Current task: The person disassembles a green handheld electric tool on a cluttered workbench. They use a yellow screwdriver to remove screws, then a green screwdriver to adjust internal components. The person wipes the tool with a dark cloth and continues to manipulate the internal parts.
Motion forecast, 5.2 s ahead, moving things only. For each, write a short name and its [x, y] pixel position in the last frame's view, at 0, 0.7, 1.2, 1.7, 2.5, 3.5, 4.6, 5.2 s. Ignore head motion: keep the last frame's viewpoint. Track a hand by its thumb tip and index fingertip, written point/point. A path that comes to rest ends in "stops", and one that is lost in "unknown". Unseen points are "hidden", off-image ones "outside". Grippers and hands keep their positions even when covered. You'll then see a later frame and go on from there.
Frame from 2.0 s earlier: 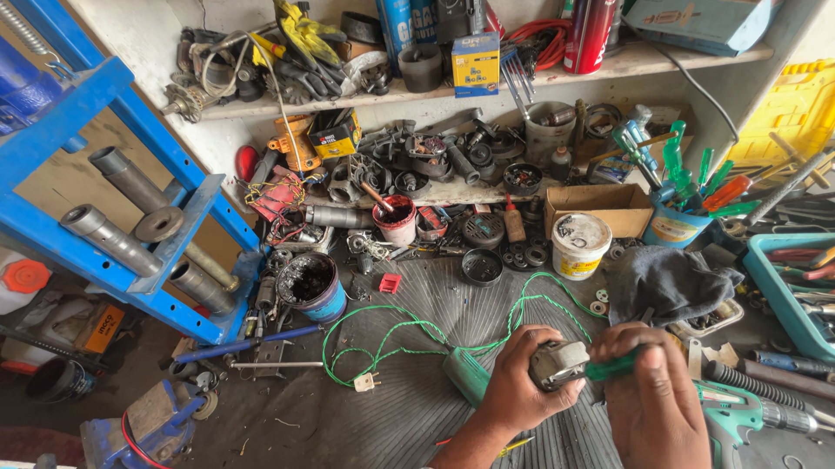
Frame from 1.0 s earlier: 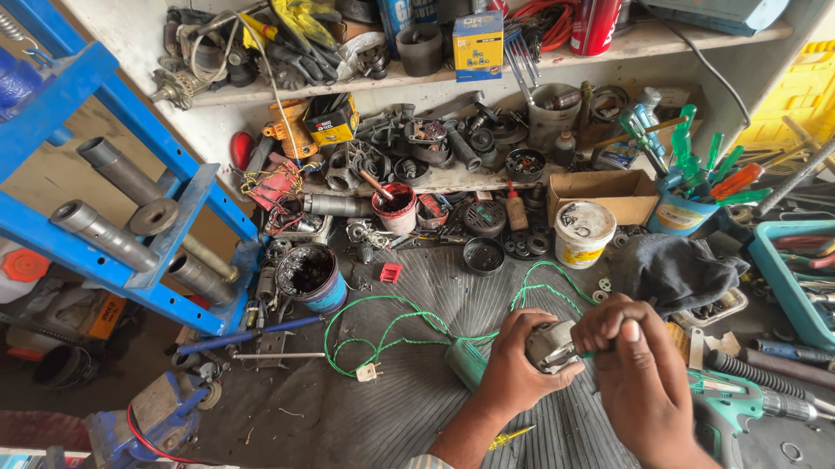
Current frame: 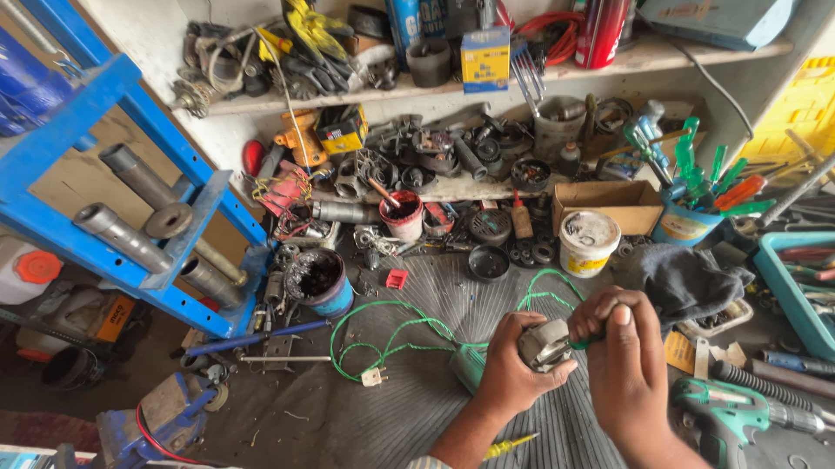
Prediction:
green angle grinder with metal gear head and cord: [540, 347] [555, 364] [553, 365] [541, 354] [511, 346] [520, 360] [520, 358] [524, 350]
green-handled screwdriver: [587, 341] [591, 358] [613, 340] [573, 336] [537, 308] [530, 316] [500, 326] [505, 325]
left hand: [574, 366]/[542, 323] [589, 385]/[561, 336] [589, 382]/[562, 336] [574, 374]/[545, 336] [542, 368]/[505, 299] [539, 318]/[549, 282] [517, 316]/[516, 278] [520, 325]/[524, 284]
right hand: [620, 311]/[604, 319] [621, 314]/[615, 350] [632, 329]/[618, 346] [585, 315]/[570, 309] [529, 326]/[513, 330] [521, 334]/[525, 329] [499, 377]/[515, 326] [502, 365]/[522, 317]

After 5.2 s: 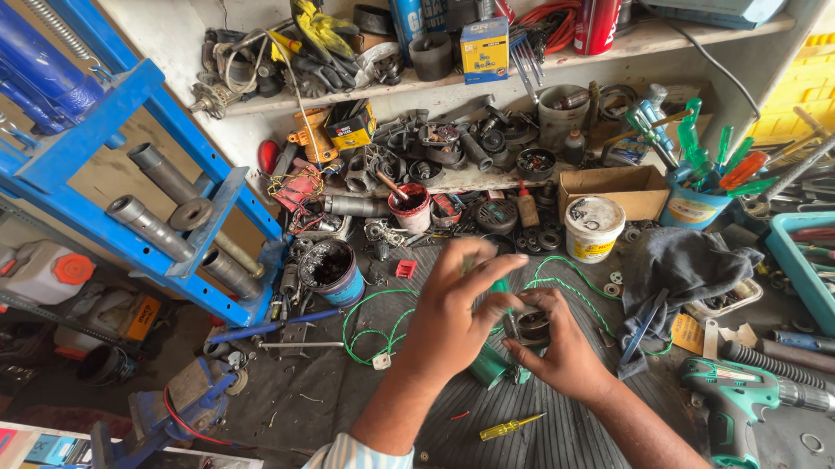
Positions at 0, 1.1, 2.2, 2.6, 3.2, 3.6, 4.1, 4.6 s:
green-handled screwdriver: [502, 297] [496, 292] [506, 285] [503, 295] [435, 305] [509, 352] [466, 260] [469, 225]
left hand: [517, 298]/[519, 256] [521, 302]/[511, 246] [533, 295]/[513, 228] [517, 316]/[523, 286] [472, 307]/[468, 304] [514, 352]/[506, 335] [490, 264]/[487, 260] [465, 230]/[471, 223]
right hand: [508, 346]/[526, 298] [500, 354]/[517, 304] [504, 351]/[523, 303] [506, 352]/[524, 305] [506, 353]/[523, 303] [514, 358]/[527, 303] [507, 358]/[536, 306] [516, 367]/[540, 312]

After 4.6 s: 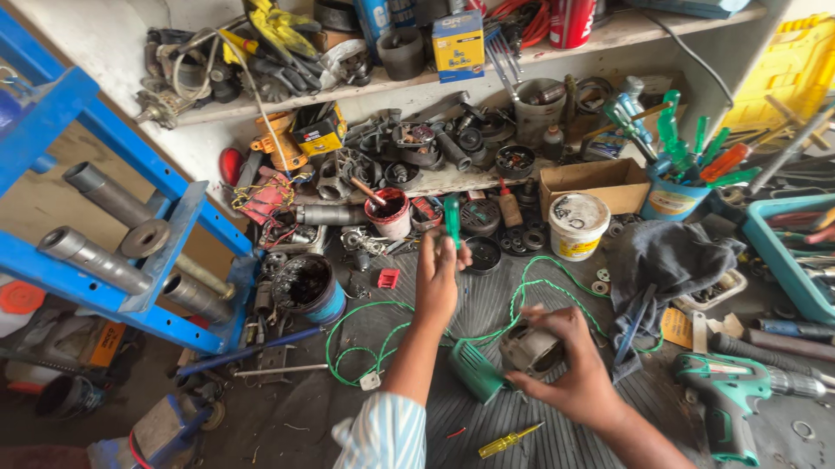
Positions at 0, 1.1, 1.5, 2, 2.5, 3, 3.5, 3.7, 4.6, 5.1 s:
green angle grinder with metal gear head and cord: [528, 349] [526, 346] [525, 351] [520, 358] [536, 351] [544, 347] [549, 352] [548, 350] [544, 354] [537, 354]
green-handled screwdriver: [453, 232] [483, 306] [498, 325] [498, 321] [529, 310] [569, 309] [561, 323] [563, 325] [543, 315] [522, 308]
left hand: [450, 237]/[455, 229] [499, 323]/[474, 268] [523, 349]/[505, 294] [509, 338]/[497, 306] [514, 336]/[520, 323] [577, 378]/[521, 285] [578, 375]/[554, 325] [577, 378]/[554, 328] [575, 377]/[553, 325] [563, 376]/[545, 322]
right hand: [512, 379]/[535, 320] [523, 381]/[530, 310] [523, 386]/[530, 313] [512, 390]/[526, 322] [546, 372]/[563, 301] [593, 296]/[566, 294] [588, 297]/[565, 298] [591, 304]/[582, 308] [570, 301]/[552, 291] [523, 329]/[521, 306]

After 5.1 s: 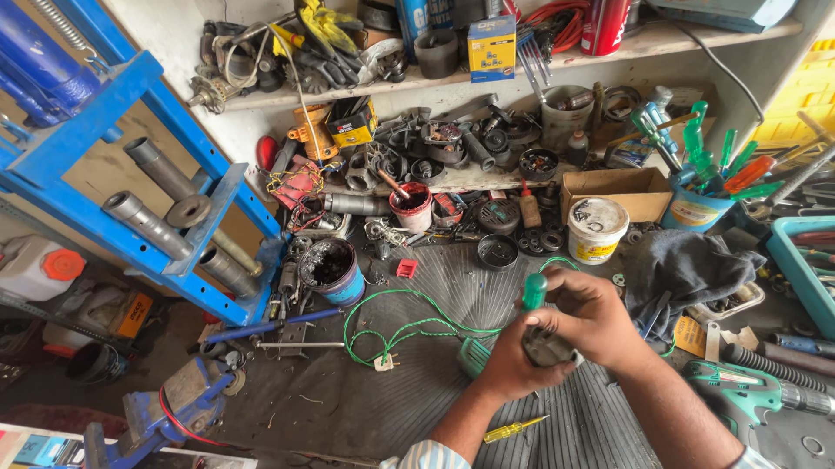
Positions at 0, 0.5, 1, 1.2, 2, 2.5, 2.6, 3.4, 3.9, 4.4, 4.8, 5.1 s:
green angle grinder with metal gear head and cord: [545, 348] [538, 349] [533, 355] [533, 350] [528, 350] [524, 348] [522, 347] [523, 346] [525, 352] [528, 355] [537, 358] [532, 351]
green-handled screwdriver: [534, 300] [527, 289] [530, 292] [530, 279] [522, 282] [529, 277] [515, 283] [513, 280] [515, 292] [564, 322] [574, 315] [561, 289]
left hand: [569, 370]/[556, 318] [514, 320]/[499, 252] [555, 301]/[551, 270] [544, 288]/[554, 242] [536, 289]/[542, 259] [540, 286]/[553, 237] [538, 287]/[543, 243] [533, 297]/[519, 249] [503, 334]/[509, 316] [516, 346]/[516, 332] [525, 347]/[529, 333] [525, 336]/[520, 326]
right hand: [532, 319]/[533, 298] [527, 308]/[519, 291] [521, 321]/[527, 281] [524, 311]/[520, 288] [511, 312]/[513, 275] [506, 322]/[518, 305] [505, 324]/[513, 304] [507, 326]/[510, 311] [516, 322]/[519, 314] [539, 328]/[535, 321] [548, 332]/[545, 324] [540, 321]/[539, 319]

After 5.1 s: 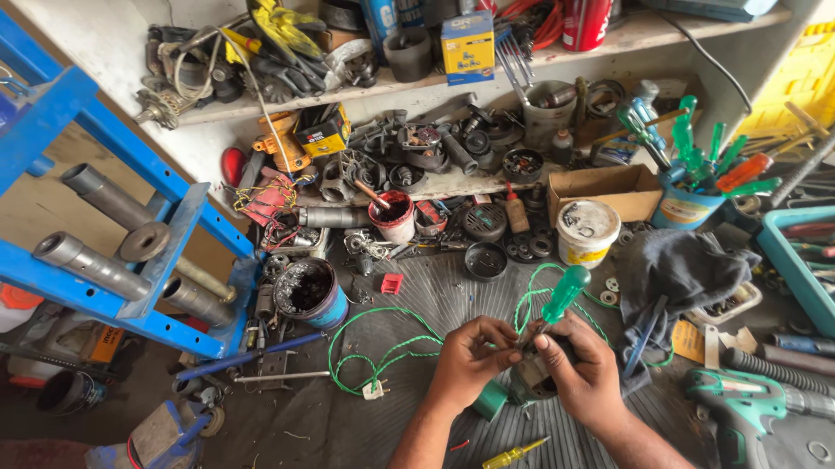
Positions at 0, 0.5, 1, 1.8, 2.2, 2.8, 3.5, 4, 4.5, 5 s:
green angle grinder with metal gear head and cord: [531, 374] [529, 375] [537, 374] [506, 384] [509, 396] [514, 399] [526, 389] [526, 380] [538, 382] [559, 386]
green-handled screwdriver: [557, 305] [555, 306] [568, 300] [689, 298] [593, 339] [573, 336] [564, 359] [571, 359] [584, 368] hidden
left hand: [522, 356]/[515, 345] [518, 360]/[519, 344] [479, 247]/[472, 235] [516, 388]/[512, 309] [517, 413]/[528, 333] [527, 416]/[530, 335] [549, 414]/[534, 341] [563, 390]/[512, 338] [569, 398]/[535, 358] [588, 404]/[558, 363]
right hand: [537, 341]/[536, 338] [536, 347]/[533, 341] [546, 344]/[544, 336] [659, 314]/[670, 272] [630, 317]/[590, 351] [602, 309]/[570, 345] [561, 322]/[554, 361] [579, 331]/[557, 351] [590, 339]/[567, 355] [616, 341]/[616, 374]

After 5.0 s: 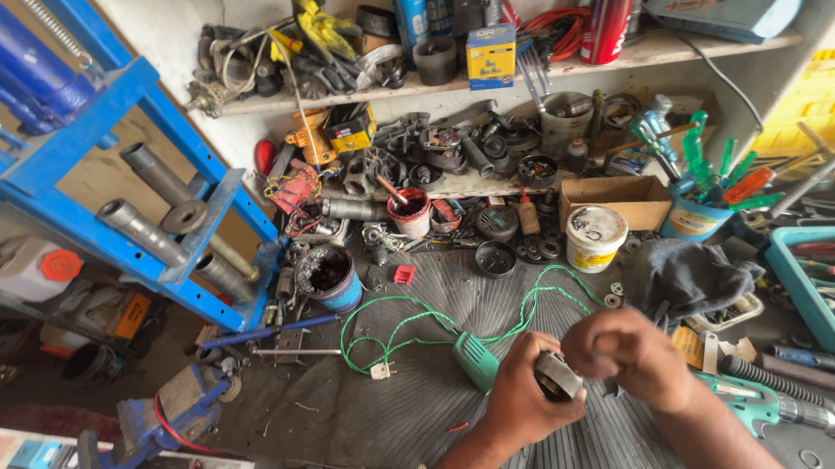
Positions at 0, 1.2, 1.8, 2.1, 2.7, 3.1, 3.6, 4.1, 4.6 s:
green angle grinder with metal gear head and cord: [555, 375] [549, 375] [548, 374] [555, 382] [545, 369] [522, 354] [512, 367] [521, 371] [532, 370]
green-handled screwdriver: hidden [600, 358] [589, 361] [585, 358] [578, 352] [566, 347] [564, 351] [561, 354] [614, 364]
left hand: [582, 393]/[556, 353] [576, 395]/[550, 354] [581, 397]/[546, 355] [587, 404]/[555, 357] [577, 390]/[544, 345] [549, 370]/[522, 337] [541, 382]/[511, 349] [553, 386]/[519, 350] [552, 398]/[539, 361]
right hand: [608, 328]/[608, 360] [617, 331]/[601, 348] [603, 348]/[583, 361] [625, 340]/[606, 354] [619, 344]/[602, 357] [646, 360]/[635, 378] [580, 324]/[575, 348] [596, 341]/[582, 361] [630, 371]/[620, 358]

